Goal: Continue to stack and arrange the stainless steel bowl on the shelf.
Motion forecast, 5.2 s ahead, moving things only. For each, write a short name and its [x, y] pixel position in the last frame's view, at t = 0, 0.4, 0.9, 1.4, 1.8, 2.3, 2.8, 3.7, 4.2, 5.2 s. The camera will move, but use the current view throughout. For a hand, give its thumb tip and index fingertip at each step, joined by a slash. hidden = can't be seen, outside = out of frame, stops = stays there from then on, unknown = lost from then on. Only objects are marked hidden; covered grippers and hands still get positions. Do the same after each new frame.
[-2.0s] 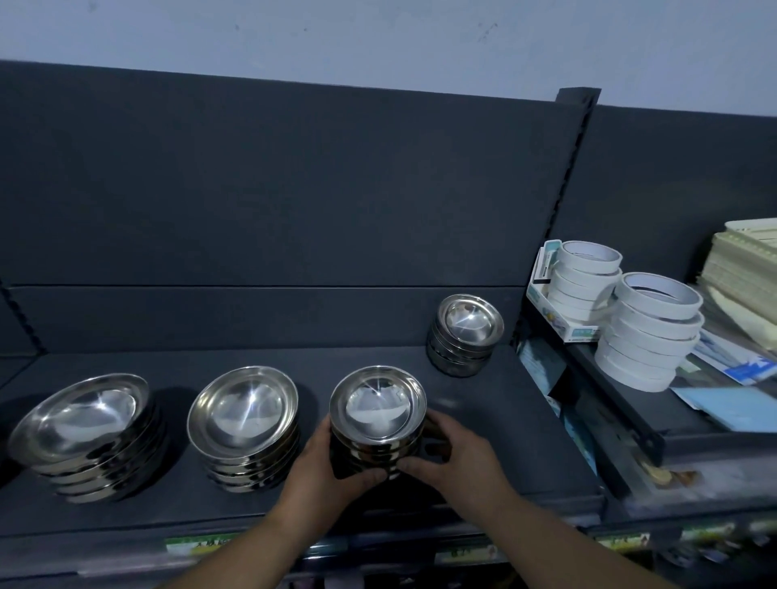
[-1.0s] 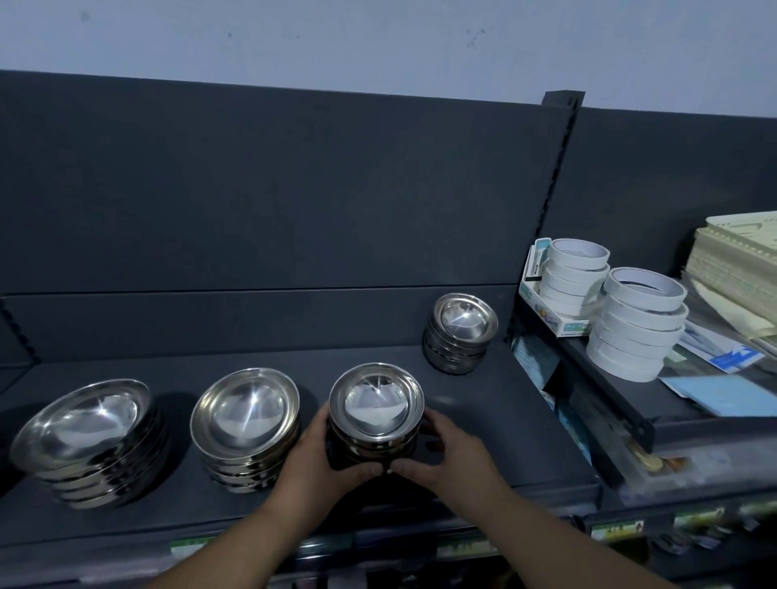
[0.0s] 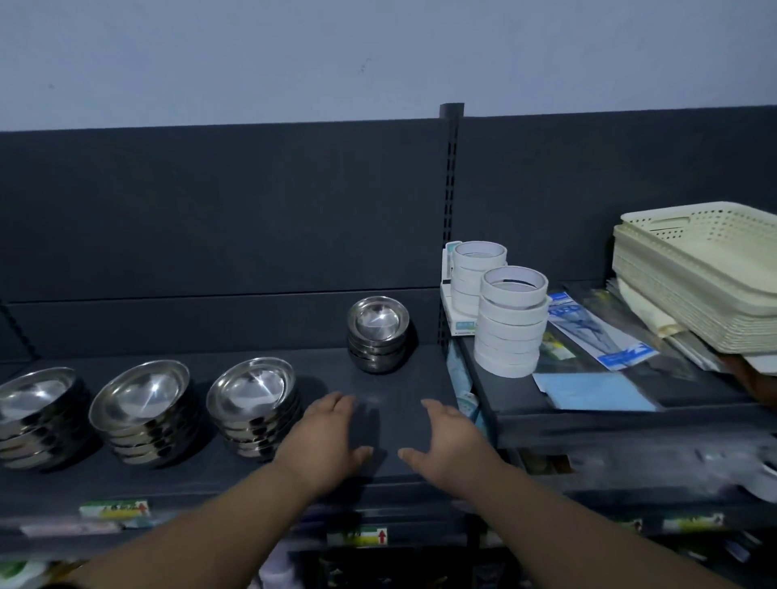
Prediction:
stack of stainless steel bowls: [378, 332] [378, 330] [384, 339] [388, 338] [390, 369] [384, 403] [385, 400] [378, 401] [378, 402] [376, 396]
left hand: [373, 442]/[355, 388] [355, 344]/[351, 301] [353, 358]/[365, 316] [364, 363]/[369, 314] [378, 408]/[365, 351] [372, 455]/[345, 388] [371, 440]/[342, 381] [375, 436]/[334, 368] [376, 434]/[336, 373] [366, 461]/[331, 404]
right hand: [397, 447]/[423, 392] [382, 366]/[407, 335] [376, 366]/[407, 329] [377, 368]/[396, 324] [386, 416]/[407, 361] [385, 457]/[405, 398] [393, 442]/[410, 382] [392, 441]/[412, 380] [392, 437]/[420, 373] [394, 460]/[414, 409]

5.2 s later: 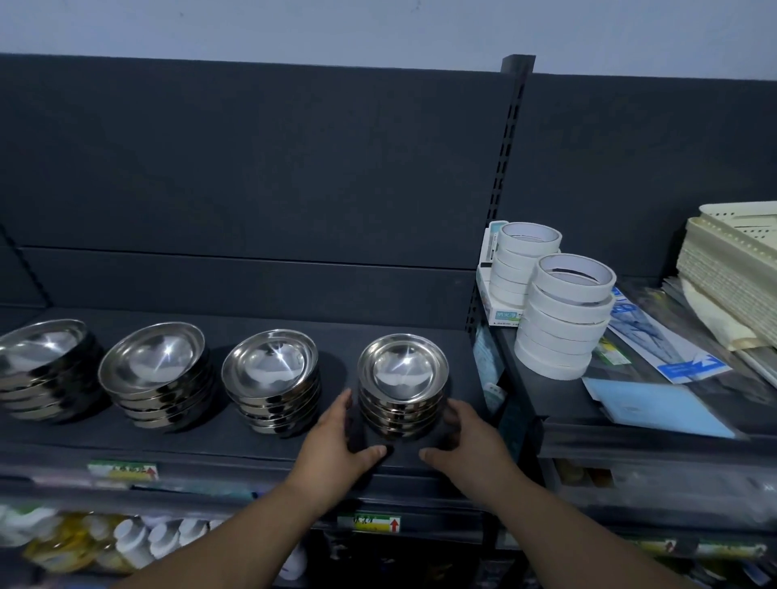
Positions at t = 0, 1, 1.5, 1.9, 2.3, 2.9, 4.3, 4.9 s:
stack of stainless steel bowls: [159, 374] [152, 372] [167, 367] [171, 364] stops
stack of stainless steel bowls: [46, 368] [46, 368] [46, 368] [46, 368] [46, 368] [46, 368] [46, 368] [63, 352]
left hand: [388, 453]/[353, 387] [173, 426]/[110, 386] [179, 427]/[148, 365] [180, 421]/[149, 361] [139, 465]/[95, 412] [10, 454]/outside [22, 417]/[12, 376] outside
right hand: [418, 454]/[441, 401] [224, 438]/[314, 368] [238, 419]/[314, 369] [246, 416]/[321, 368] [239, 451]/[285, 423] [107, 468]/[195, 413] [117, 424]/[156, 424] [14, 405]/[93, 384]

